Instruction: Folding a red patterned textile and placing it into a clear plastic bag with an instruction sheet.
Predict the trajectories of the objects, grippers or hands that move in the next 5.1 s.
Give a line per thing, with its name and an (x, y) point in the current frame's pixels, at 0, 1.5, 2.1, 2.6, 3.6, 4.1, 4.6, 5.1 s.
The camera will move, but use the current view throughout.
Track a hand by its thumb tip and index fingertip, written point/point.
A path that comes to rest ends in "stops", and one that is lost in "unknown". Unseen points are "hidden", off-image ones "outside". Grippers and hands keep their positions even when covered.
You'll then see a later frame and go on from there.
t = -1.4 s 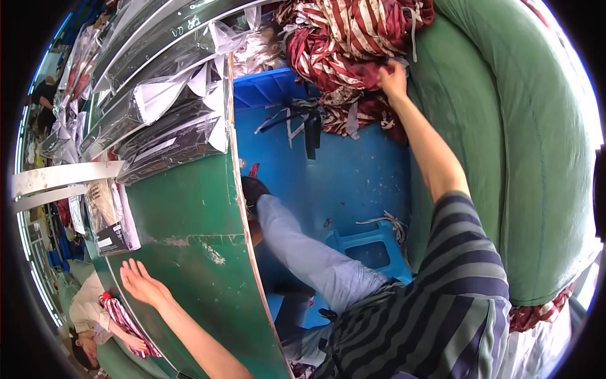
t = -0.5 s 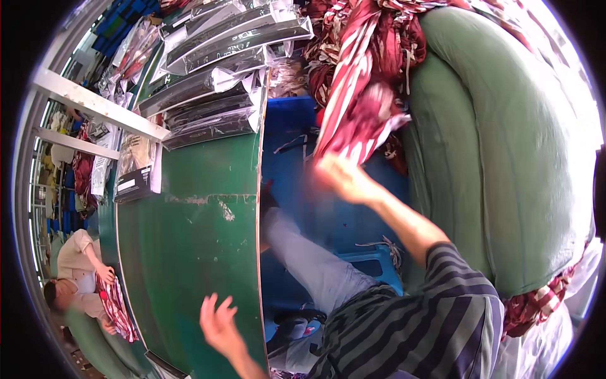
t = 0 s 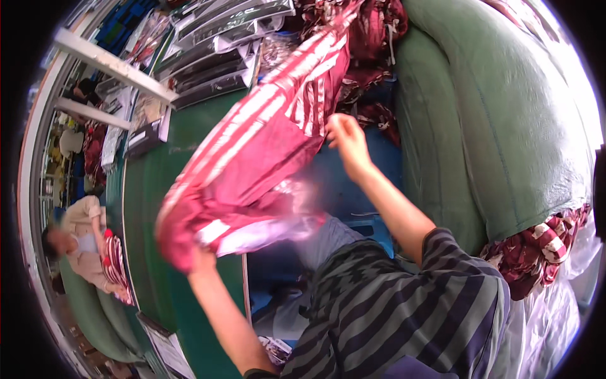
red and white striped costume: (260, 161) (229, 324) (208, 288) (230, 277) (308, 285) (330, 267) (277, 300) (210, 333)
left hand: (176, 225)/(178, 212) (190, 348)/(186, 336) (145, 342)/(142, 325) (201, 321)/(202, 293) (366, 287)/(362, 266) (288, 291)/(288, 289) (265, 368)/(252, 361) outside
right hand: (332, 123)/(330, 119) (211, 306)/(162, 279) (132, 202)/(123, 201) (107, 171)/(103, 177) (319, 168)/(315, 163) (268, 233)/(265, 219) (239, 85)/(248, 85) outside

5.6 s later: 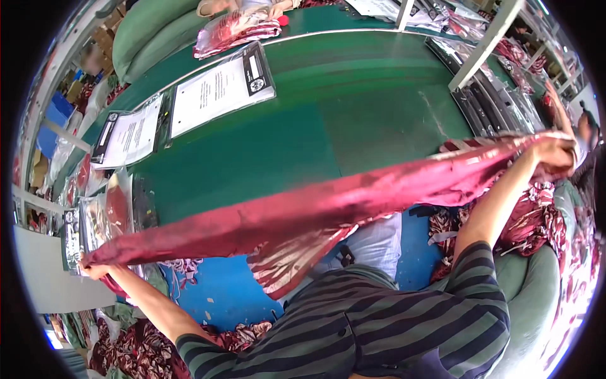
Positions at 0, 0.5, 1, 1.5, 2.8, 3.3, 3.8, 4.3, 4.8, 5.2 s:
red and white striped costume: (317, 208) (287, 154) (238, 182) (211, 180) (357, 153) (353, 151) (341, 159) (318, 150) (326, 147) (331, 145)
left hand: (86, 265)/(83, 256) (90, 208)/(86, 204) (92, 197)/(76, 201) (63, 194)/(65, 207) (279, 194)/(289, 185) (228, 133)/(224, 133) (230, 145)/(228, 146) (183, 118)/(178, 116) (220, 155)/(221, 141) (217, 167)/(217, 151)
right hand: (572, 104)/(569, 107) (432, 36)/(432, 28) (432, 63)/(436, 60) (380, 95)/(375, 87) (466, 115)/(459, 112) (422, 121)/(431, 114) (428, 111)/(434, 109) (392, 88)/(395, 84) (402, 97)/(409, 94) (412, 104)/(421, 110)

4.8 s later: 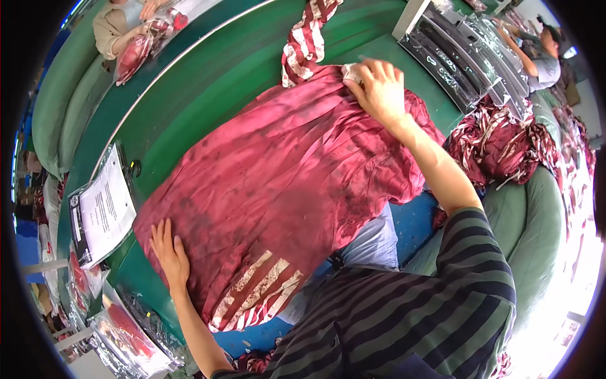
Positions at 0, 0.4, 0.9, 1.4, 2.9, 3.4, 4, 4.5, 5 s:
red and white striped costume: (279, 185) (283, 176) (275, 178) (264, 188) (266, 215) (258, 226) (272, 222) (274, 198) (293, 187)
left hand: (177, 239)/(169, 222) (182, 252)/(172, 235) (196, 237)/(189, 220) (170, 239)/(172, 213) (154, 229)/(156, 233) (134, 250)/(149, 257) (167, 249)/(161, 236) (146, 226)/(141, 214) (147, 244)/(147, 226)
right hand: (348, 76)/(356, 69) (360, 76)/(374, 79) (325, 12)/(330, 20) (203, 32)/(195, 27) (287, 105)/(298, 91) (318, 113)/(325, 100) (364, 110)/(350, 107) (354, 65)/(354, 62) (360, 66)/(356, 64)

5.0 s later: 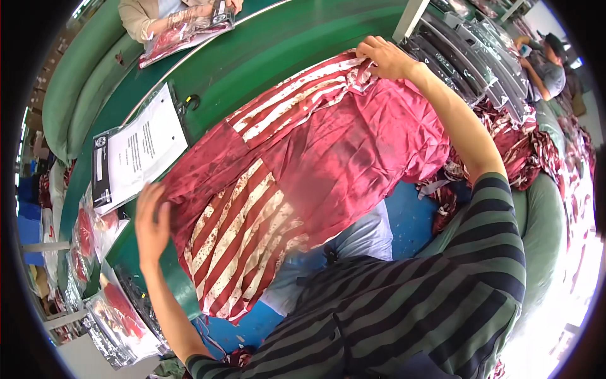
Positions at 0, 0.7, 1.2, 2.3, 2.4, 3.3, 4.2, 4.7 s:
red and white striped costume: (303, 171) (289, 175) (272, 202) (307, 164) (311, 163) (311, 148) (310, 179) (295, 176)
left hand: (161, 206)/(165, 189) (159, 271)/(155, 253) (247, 283)/(252, 274) (375, 239)/(384, 226) (363, 233)/(371, 216) (278, 243)/(266, 234) (225, 296)/(224, 286) (247, 290)/(244, 272)
right hand: (367, 66)/(363, 63) (387, 61)/(371, 54) (340, 81)/(324, 78) (395, 72)/(354, 75) (365, 67)/(346, 74) (374, 77)/(372, 78) (412, 95)/(412, 93) (408, 95)/(411, 85)

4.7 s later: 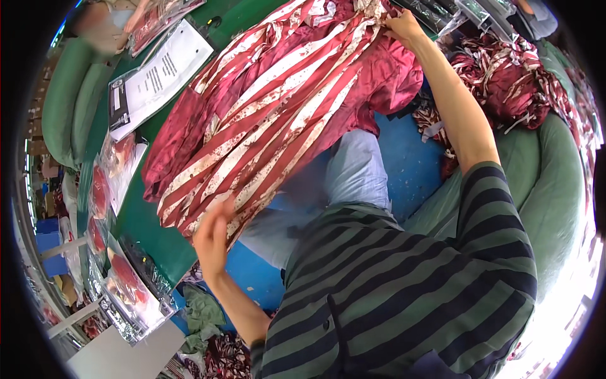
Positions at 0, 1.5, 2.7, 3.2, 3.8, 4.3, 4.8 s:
red and white striped costume: (279, 114) (270, 117) (239, 137) (235, 141) (227, 148) (214, 174) (239, 124)
left hand: (227, 221)/(226, 204) (147, 207)/(162, 180) (176, 243)/(179, 234) (150, 222)/(145, 219) (202, 262)/(202, 244) (154, 264)/(163, 269) (154, 209)/(154, 213)
right hand: (379, 20)/(383, 13) (232, 173)/(229, 161) (352, 21)/(356, 16) (357, 32)/(348, 17) (359, 114)/(325, 103) (351, 96)/(352, 103) (272, 67)/(286, 58)

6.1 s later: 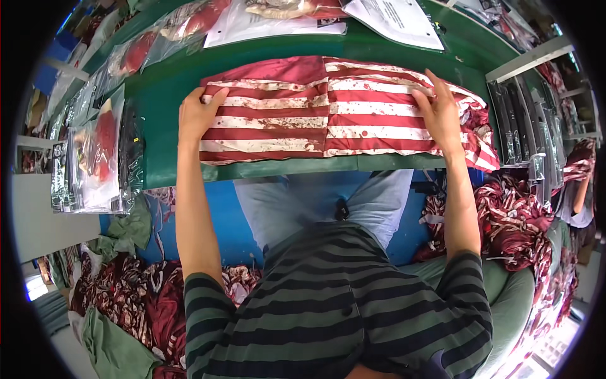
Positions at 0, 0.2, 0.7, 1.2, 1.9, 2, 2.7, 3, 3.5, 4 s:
red and white striped costume: (341, 112) (333, 109) (341, 107) (355, 106) (432, 120) (430, 118) (424, 110) (434, 114) (420, 44) (319, 120)
left hand: (218, 90)/(205, 91) (211, 76)/(203, 78) (211, 88)/(189, 87) (180, 104)/(186, 101) (485, 107)/(481, 111) (478, 111)/(473, 115) (473, 84)/(455, 75) (465, 92)/(454, 89) outside (328, 195)/(335, 195)
right hand: (420, 90)/(424, 78) (416, 86)/(416, 87) (368, 95)/(362, 75) (335, 93)/(334, 81) (339, 102)/(334, 81) (332, 92)/(327, 71) (454, 160)/(453, 159) (475, 138)/(470, 140) (477, 36)/(467, 20) (379, 104)/(374, 98)

